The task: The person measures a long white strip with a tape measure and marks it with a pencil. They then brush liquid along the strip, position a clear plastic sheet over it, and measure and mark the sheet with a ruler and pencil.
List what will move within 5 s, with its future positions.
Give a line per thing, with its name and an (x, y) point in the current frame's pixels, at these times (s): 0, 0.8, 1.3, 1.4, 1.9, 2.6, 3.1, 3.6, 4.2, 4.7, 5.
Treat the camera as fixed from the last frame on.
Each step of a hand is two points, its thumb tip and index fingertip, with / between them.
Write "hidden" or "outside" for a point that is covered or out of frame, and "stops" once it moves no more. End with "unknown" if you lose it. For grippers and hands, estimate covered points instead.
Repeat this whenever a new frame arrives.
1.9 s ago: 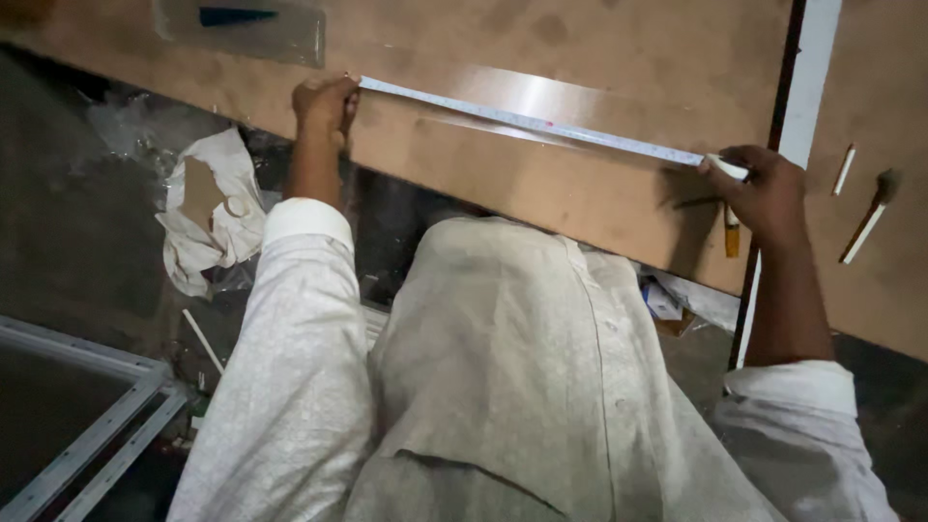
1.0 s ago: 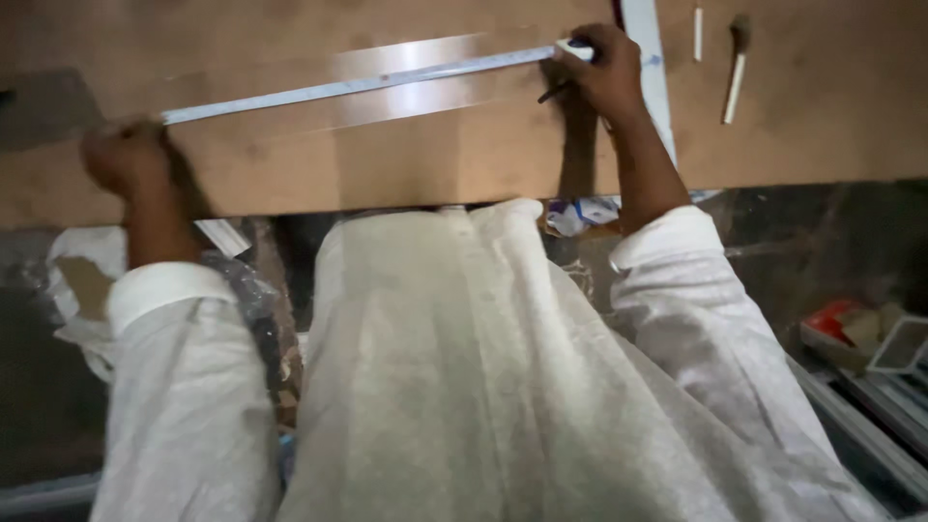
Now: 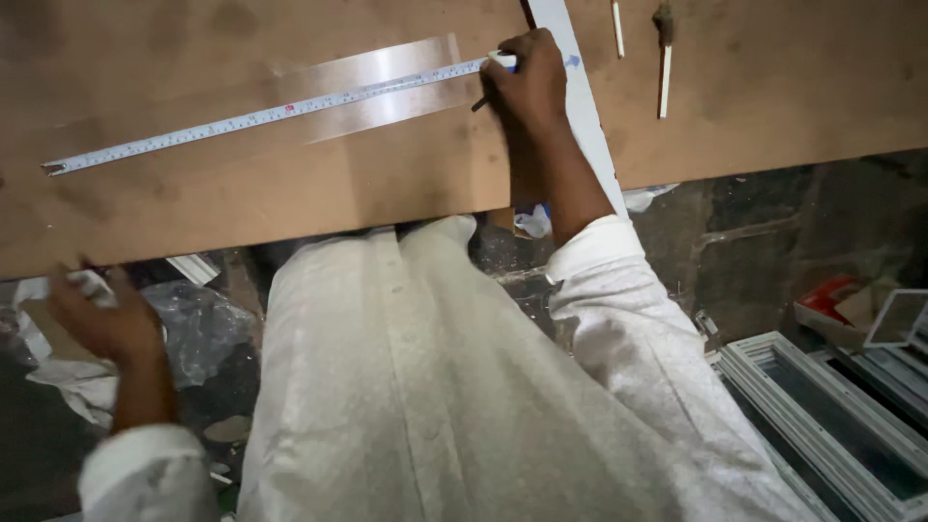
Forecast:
blue and white tape measure: (506, 62) (501, 61) (504, 60) (504, 60) (494, 70) (487, 76) stops
short white pencil: (618, 28) (618, 28) (618, 28) (618, 28) (618, 28) (617, 28) (537, 74) (323, 103) (300, 98) (287, 100) (293, 104)
left hand: (121, 277)/(55, 266) (249, 396)/(237, 390) (264, 272)/(261, 243) (331, 228)/(322, 189) (421, 139)/(422, 78) (421, 155)/(417, 93) (470, 155)/(435, 97) (483, 169)/(452, 105) (498, 160)/(464, 92) stops
right hand: (484, 61)/(502, 46) (482, 59)/(499, 48) (482, 59)/(502, 46) (484, 59)/(503, 45) (475, 67)/(493, 54) (603, 33)/(620, 32) (559, 90)/(550, 82) (324, 110)/(332, 97) (296, 100)/(302, 100) (282, 100)/(290, 112) (286, 104)/(293, 112)

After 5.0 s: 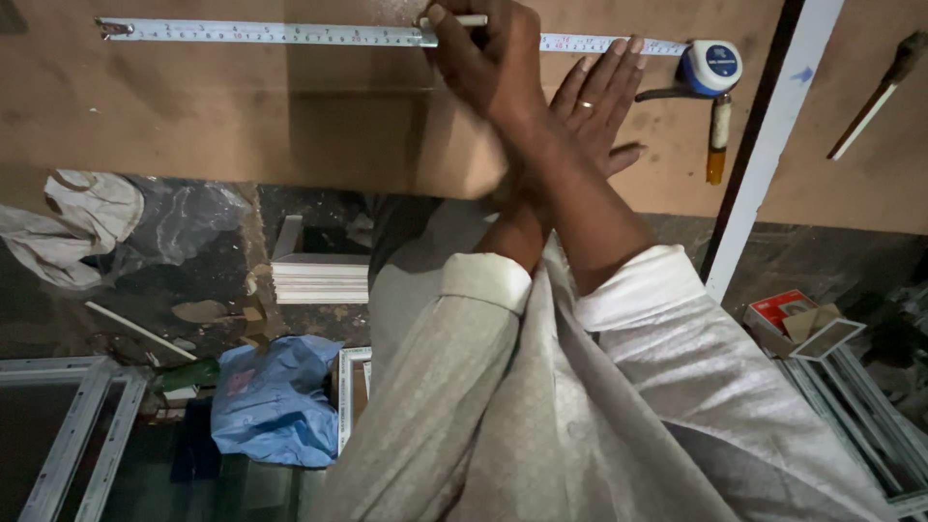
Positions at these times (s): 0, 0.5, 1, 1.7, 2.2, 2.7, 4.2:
short white pencil: (458, 20) (449, 23) (491, 21) (475, 27) (468, 28) (468, 25) (474, 67)
right hand: (435, 9)/(434, 19) (418, 22)/(422, 15) outside/(465, 26) (460, 18)/(463, 35) (447, 37)/(458, 16) (455, 22)/(452, 39) (461, 63)/(460, 50)

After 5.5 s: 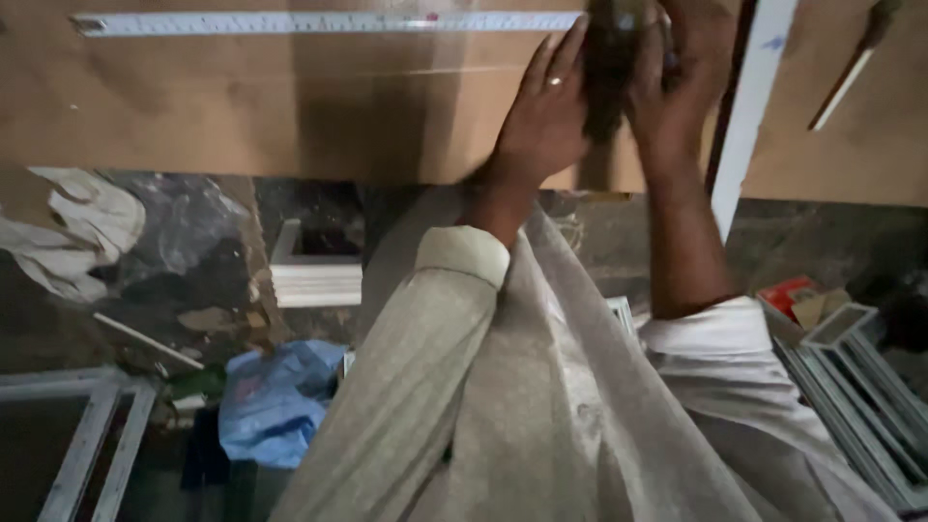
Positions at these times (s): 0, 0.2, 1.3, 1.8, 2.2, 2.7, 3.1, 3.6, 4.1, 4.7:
blue and white tape measure: (632, 23) (655, 33) (722, 9) outside stops
short white pencil: (657, 15) (697, 4) hidden (884, 73) (820, 60) stops
small white-handled brush: (850, 75) (850, 75) (850, 75) (850, 75) (843, 49) (830, 67) (822, 82) (820, 92) stops
long white straightedge: (768, 32) (768, 32) (768, 32) (768, 32) (768, 32) (768, 32) (768, 32) outside (758, 4) outside
clear rectangular sheet: (377, 30) (377, 30) (377, 30) (377, 30) (377, 30) (377, 30) (377, 30) (377, 30) (377, 30) (318, 23)
left hand: (602, 128)/(596, 44) (607, 117)/(596, 28) (473, 152)/(462, 134) (426, 205)/(413, 180) (410, 217)/(398, 192) (408, 224)/(396, 202) (427, 215)/(415, 190) (407, 212)/(397, 187) (332, 76)/outside (341, 81)/outside
right hand: (642, 34)/outside (652, 52)/(671, 14) (672, 31)/outside (799, 74)/(838, 47) (812, 59)/(832, 61) (795, 72)/(813, 43) (771, 91)/(814, 76) (680, 105)/(715, 96) (660, 120)/(677, 106) (525, 142)/(539, 136)

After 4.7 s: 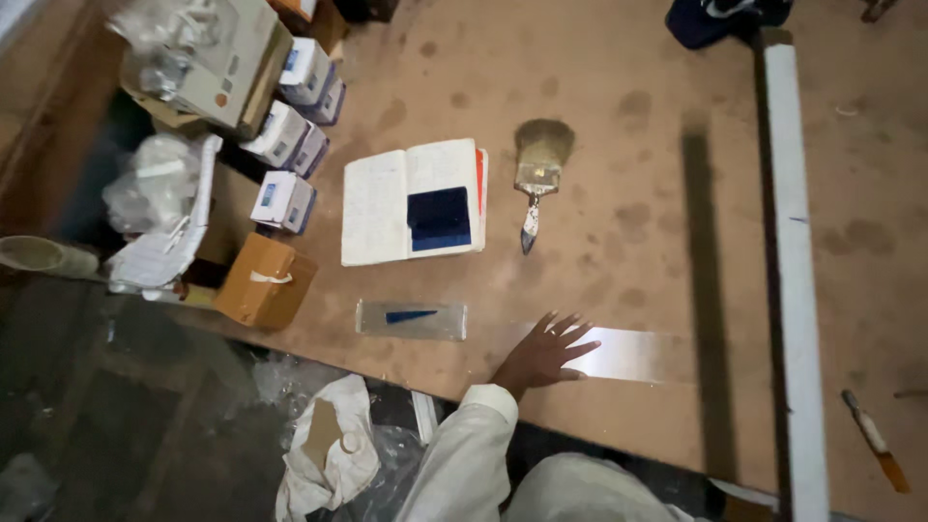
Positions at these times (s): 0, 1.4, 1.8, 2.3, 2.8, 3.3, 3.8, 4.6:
long white straightedge: (793, 268) (708, 390) (699, 366) (678, 359) (693, 367) (687, 363) (690, 362) (713, 363)
clear rectangular sheet: (587, 351) (659, 330) (670, 335) stops
left hand: (588, 381)/(604, 340) (643, 383)/(613, 312) (634, 363)/(607, 297) (625, 369)/(605, 309) (640, 360)/(619, 310) (640, 369)/(620, 315) (641, 371)/(623, 312) (631, 381)/(617, 305)
right hand: (719, 450)/(731, 451) outside outside outside outside outside outside outside

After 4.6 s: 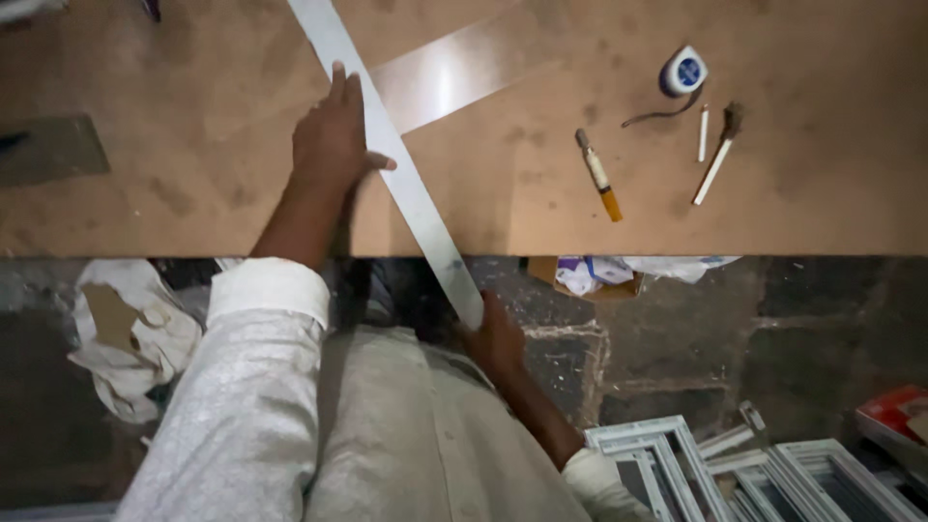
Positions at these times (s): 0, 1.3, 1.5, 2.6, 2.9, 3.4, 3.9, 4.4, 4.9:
small white-handled brush: (716, 158) (716, 158) (716, 158) (716, 158) (716, 158) (728, 155) (689, 130) (445, 128) (427, 101)
long white straightedge: (373, 123) (397, 153) (387, 131) (364, 101) (362, 112) (363, 123) (376, 132) (379, 139) (386, 146)
left hand: (387, 174)/(349, 76) (418, 141)/(414, 87) (401, 127)/(391, 93) (390, 172)/(362, 102) (381, 177)/(340, 69) (373, 180)/(330, 72) (381, 184)/(342, 78) (385, 185)/(347, 79) (389, 188)/(351, 83)
right hand: (453, 323)/(481, 294) (454, 289)/(493, 281) (532, 306)/(564, 293) (462, 293)/(475, 282) (581, 201)/(589, 190) (722, 164)/(734, 165) (688, 152)/(704, 134) (471, 144)/(459, 130) (453, 119)/(442, 104)

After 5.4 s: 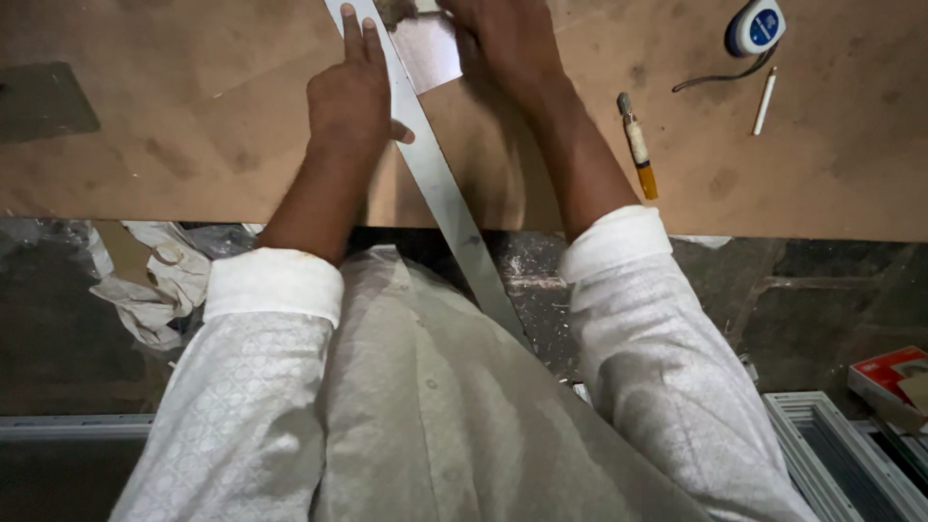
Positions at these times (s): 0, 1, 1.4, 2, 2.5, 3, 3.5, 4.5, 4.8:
small white-handled brush: (428, 6) (724, 115) (719, 106) stops
long white straightedge: (400, 99) (381, 87) (382, 89) (386, 87) (392, 91) (396, 97) (396, 97) (408, 106) (410, 108)
glass cutter with amber handle: (637, 145) (637, 145) (637, 145) (626, 134) (599, 140) (599, 152) (491, 90) (423, 36) (416, 29)
left hand: (404, 146)/(359, 21) (387, 140)/(342, 9) (386, 140)/(338, 9) (391, 142)/(347, 11) (395, 143)/(349, 13) (395, 144)/(352, 19) (398, 142)/(358, 19) (412, 148)/(376, 28) (416, 145)/(376, 25)
right hand: (469, 28)/(448, 8) (712, 138)/(718, 132) (672, 125)/(695, 117) (618, 157)/(632, 134) (645, 141)/(616, 135) (626, 140)/(593, 120) (467, 77)/(454, 56) (402, 32)/(394, 22) (394, 24)/(391, 17)

